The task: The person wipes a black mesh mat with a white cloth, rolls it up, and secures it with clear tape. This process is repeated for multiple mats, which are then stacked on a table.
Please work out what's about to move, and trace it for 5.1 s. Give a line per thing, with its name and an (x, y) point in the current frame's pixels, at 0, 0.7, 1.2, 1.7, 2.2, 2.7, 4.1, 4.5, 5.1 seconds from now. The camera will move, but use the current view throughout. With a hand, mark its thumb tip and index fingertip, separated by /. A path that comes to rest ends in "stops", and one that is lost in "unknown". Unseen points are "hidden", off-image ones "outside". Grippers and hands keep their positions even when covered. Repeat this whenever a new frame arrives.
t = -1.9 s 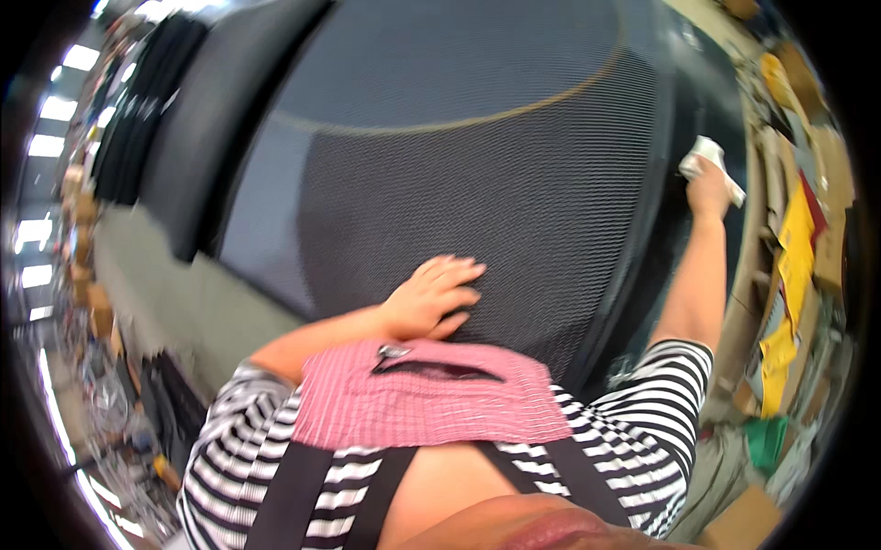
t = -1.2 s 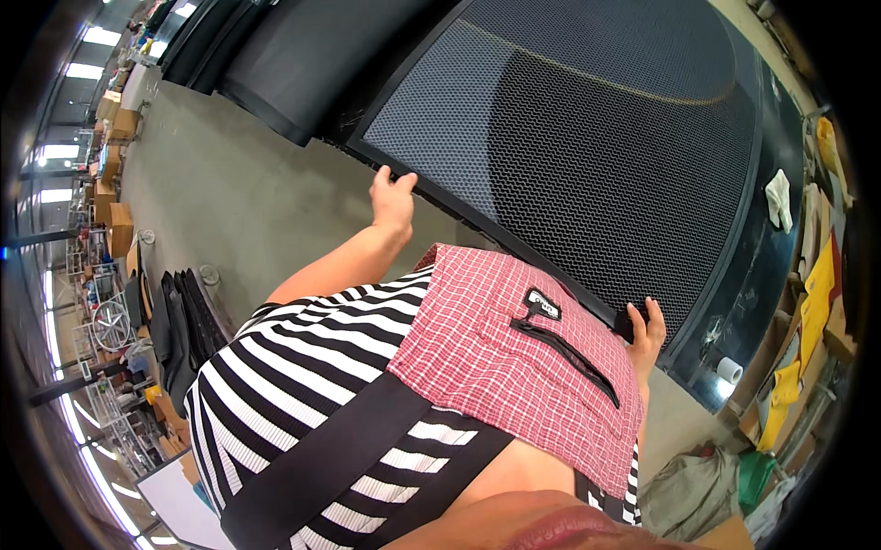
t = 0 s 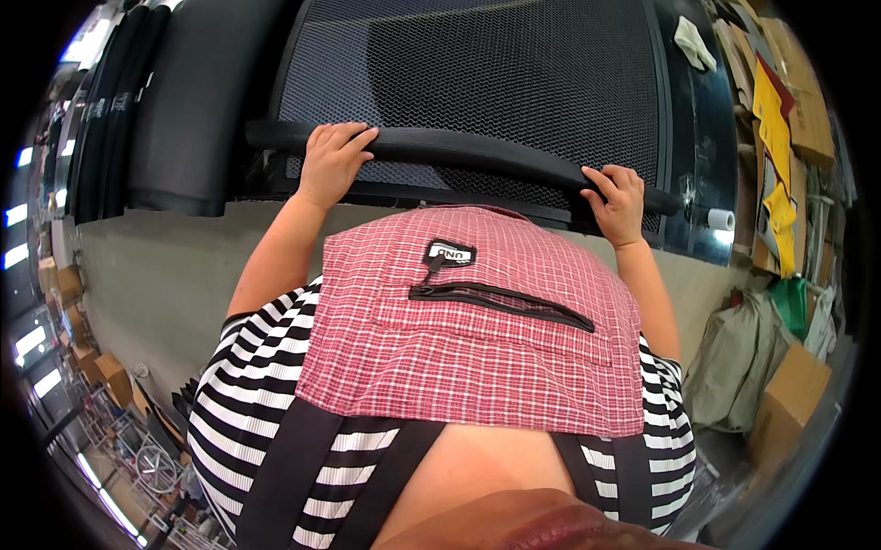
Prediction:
black mesh mat: (475, 146) (471, 137) (463, 133) (473, 133) (472, 145) (470, 139) (469, 54) (467, 44) outside
left hand: (370, 154)/(375, 130) (374, 123)/(365, 111) (319, 124)/(311, 123) (310, 115)/(286, 132) (311, 132)/(297, 120) (304, 126)/(293, 120) (356, 8)/outside (397, 62)/(353, 9) outside
right hand: (583, 190)/(588, 169) (581, 157)/(596, 158) (602, 159)/(610, 163) (620, 168)/(643, 182) (617, 178)/(644, 182) (630, 175)/(643, 171) (632, 106)/(653, 104) (630, 91)/(651, 86) (603, 56)/(623, 12)

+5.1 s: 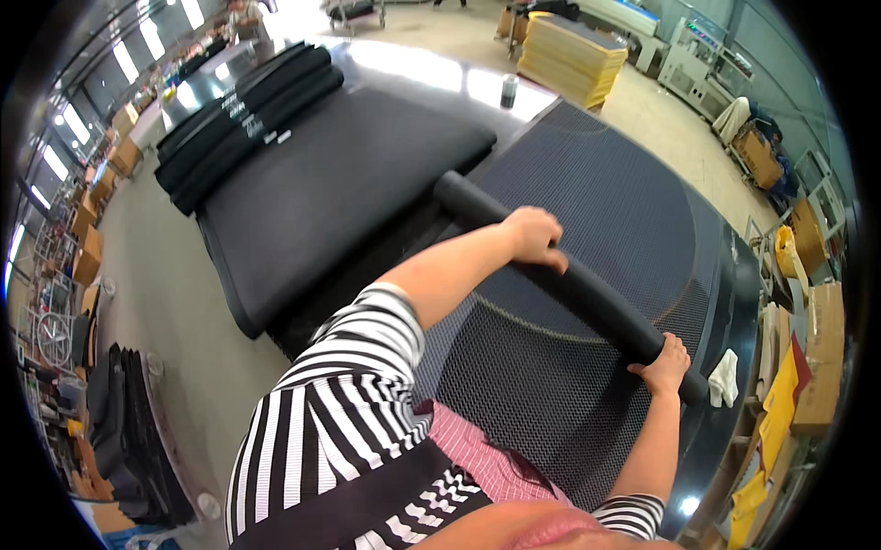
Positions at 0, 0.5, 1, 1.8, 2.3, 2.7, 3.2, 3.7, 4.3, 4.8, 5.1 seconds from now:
black mesh mat: (585, 289) (560, 337) (509, 460) (591, 307) (564, 345) (482, 437) (474, 455) (443, 419) (460, 428) (527, 411) (545, 391)
left hand: (555, 262)/(551, 235) (492, 307)/(516, 288) (410, 402)/(458, 373) (540, 308)/(580, 256) (525, 354)/(559, 312) (371, 317)/(356, 297) (325, 317)/(337, 316) (331, 326)/(343, 314) (344, 328)/(327, 292) (503, 402)/(509, 352) (530, 355)/(514, 339)
right hand: (633, 366)/(665, 333) (624, 410)/(644, 385) (561, 502)/(598, 470) (603, 352)/(641, 304) (599, 410)/(628, 361) (583, 519)/(627, 493) (643, 526)/(629, 517) (637, 521)/(629, 512) (649, 496)/(647, 493) (585, 474)/(628, 437) (589, 455)/(623, 403)

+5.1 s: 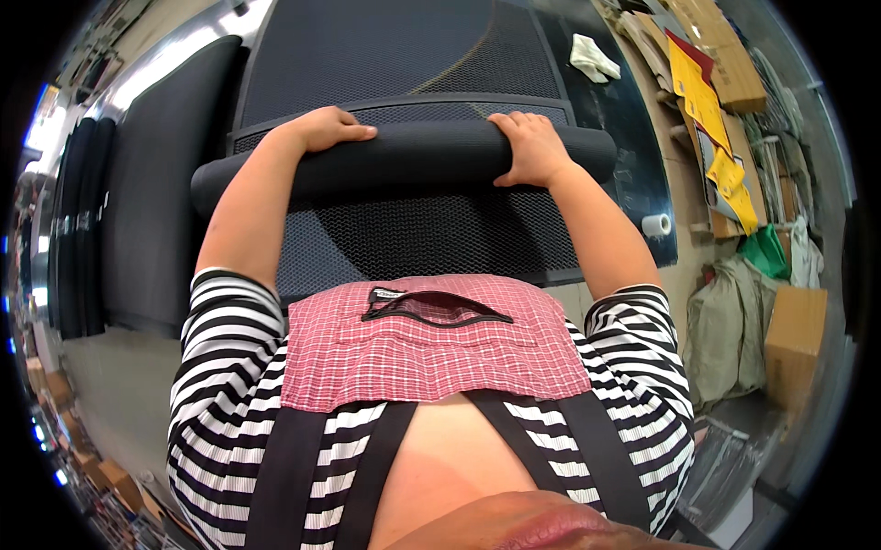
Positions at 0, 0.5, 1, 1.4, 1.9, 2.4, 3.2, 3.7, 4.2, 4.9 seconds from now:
black mesh mat: (413, 154) (441, 239) (437, 243) (446, 249) (425, 243) (323, 247) (319, 241) (323, 246) (370, 238) (419, 203)
white cloth: (593, 58) (593, 58) (595, 57) (605, 164) (585, 133) (429, 92) (219, 114) (207, 191) (580, 24) (657, 143)
left hand: (373, 135)/(358, 137) (410, 262)/(404, 199) (403, 255)/(381, 213) (398, 258)/(374, 215) (402, 252)/(384, 208) (412, 247)/(399, 208) (402, 229)/(407, 214) (400, 233)/(406, 222) (405, 253)/(394, 214) (369, 173)/(365, 174)
right hand: (503, 181)/(494, 119) (560, 198)/(568, 194) (579, 68)/(574, 56) (595, 170)/(597, 171) (566, 114)/(573, 118) (381, 112)/(387, 111) (198, 110)/(200, 106) (222, 223)/(221, 228) (566, 53)/(563, 47) (681, 249)/(688, 244)

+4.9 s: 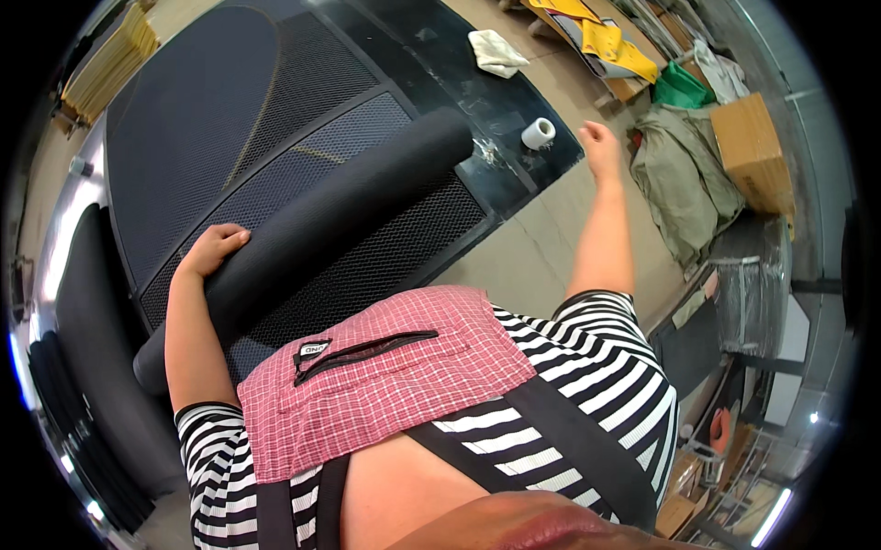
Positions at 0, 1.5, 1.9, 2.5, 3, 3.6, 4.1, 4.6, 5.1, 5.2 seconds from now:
black mesh mat: (303, 234) (265, 275) (268, 302) (266, 280) (273, 276) (260, 276) (241, 246) (252, 256) (230, 261) (226, 257)
roll of clear tape: (538, 133) (293, 211) (330, 308) (280, 221) (302, 211) (326, 273) (301, 244) (325, 292) (324, 301) (318, 293)
left hand: (246, 237)/(247, 238) (261, 229)/(256, 223) (267, 236)/(258, 229) (278, 311)/(239, 265) (285, 310)/(245, 259) (279, 312)/(246, 255) (236, 247)/(218, 217) (223, 235)/(221, 224) (199, 226)/(196, 219) (195, 223)/(192, 215)
right hand: (569, 129)/(575, 120) (267, 220)/(260, 213) (296, 308)/(262, 231) (254, 233)/(246, 229) (263, 234)/(251, 222) (283, 284)/(260, 259) (261, 259)/(239, 233) (286, 289)/(264, 272) (275, 286)/(256, 270) (269, 282)/(251, 263)

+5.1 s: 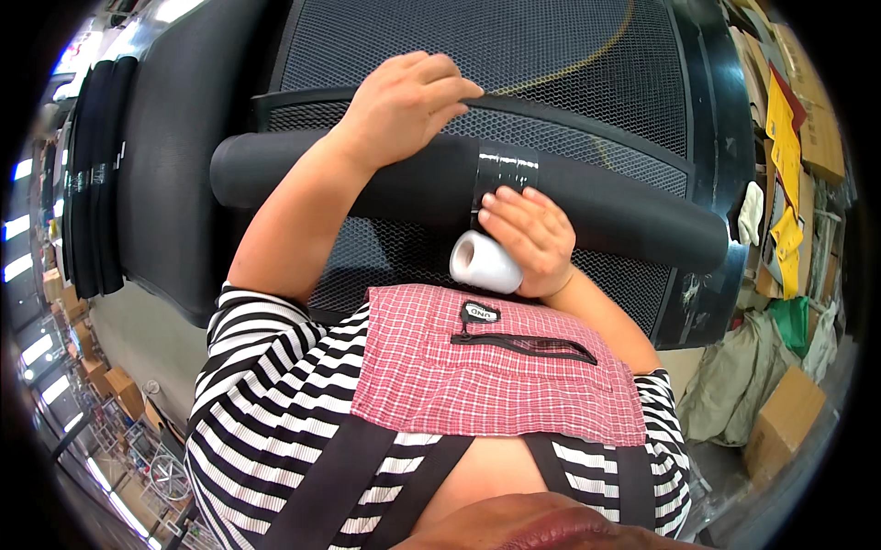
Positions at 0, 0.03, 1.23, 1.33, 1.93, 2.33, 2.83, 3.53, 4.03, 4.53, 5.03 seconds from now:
black mesh mat: (475, 181) (475, 175) (507, 4) outside (492, 127) (503, 165) (523, 40) (528, 15) (505, 83) (351, 195) (166, 304)
roll of clear tape: (486, 263) (489, 252) (513, 2) outside (515, 140) (531, 234) (536, 82) (582, 140) (625, 165) (547, 143) (189, 259)
left hand: (463, 109)/(468, 100) (463, 101)/(468, 92) (485, 5)/outside (469, 19)/outside (446, 162)/(469, 96) (466, 118)/(469, 46) (490, 75)/(512, 22) (500, 44)/outside (387, 118)/(409, 38) (321, 318)/(254, 295) (216, 380)/(166, 383)
right hand: (491, 242)/(487, 211) (490, 234)/(489, 201) outside outside (514, 134)/(514, 101) (520, 222)/(531, 167) (534, 69)/(539, 38) (577, 132)/(555, 117) (620, 152)/(605, 143) (551, 114)/(524, 137) (181, 240)/(183, 272)

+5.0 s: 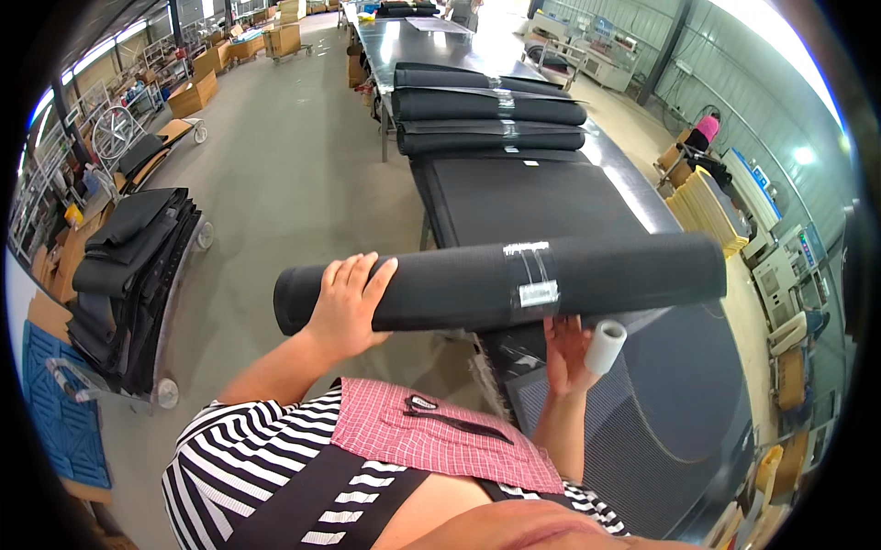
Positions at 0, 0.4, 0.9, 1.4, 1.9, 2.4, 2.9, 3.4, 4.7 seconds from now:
black mesh mat: (502, 283) (470, 154) (495, 54) (492, 91) (497, 80) stops
white cloth: outside outside outside outside outside outside outside outside (655, 541)
roll of clear tape: (604, 346) (573, 192) (554, 90) (561, 329) (489, 518) outside outside outside outside
black mesh mat: (654, 412) (654, 412) (654, 412) (654, 412) (654, 412) (625, 421) (617, 423) (618, 419) (598, 413)
left hand: (388, 330)/(393, 263) (369, 178)/(382, 114) (443, 60)/(456, 35) (438, 99)/(449, 77) (472, 163)/(500, 150) (530, 359)/(530, 351) (526, 361)/(523, 348) (509, 345)/(506, 334) (522, 352)/(531, 331)
right hand: (612, 336)/(591, 339) (574, 179)/(553, 167) (548, 78)/(536, 71) (572, 386)/(569, 372) (490, 538)/(489, 521) outside outside outside outside/(635, 545)

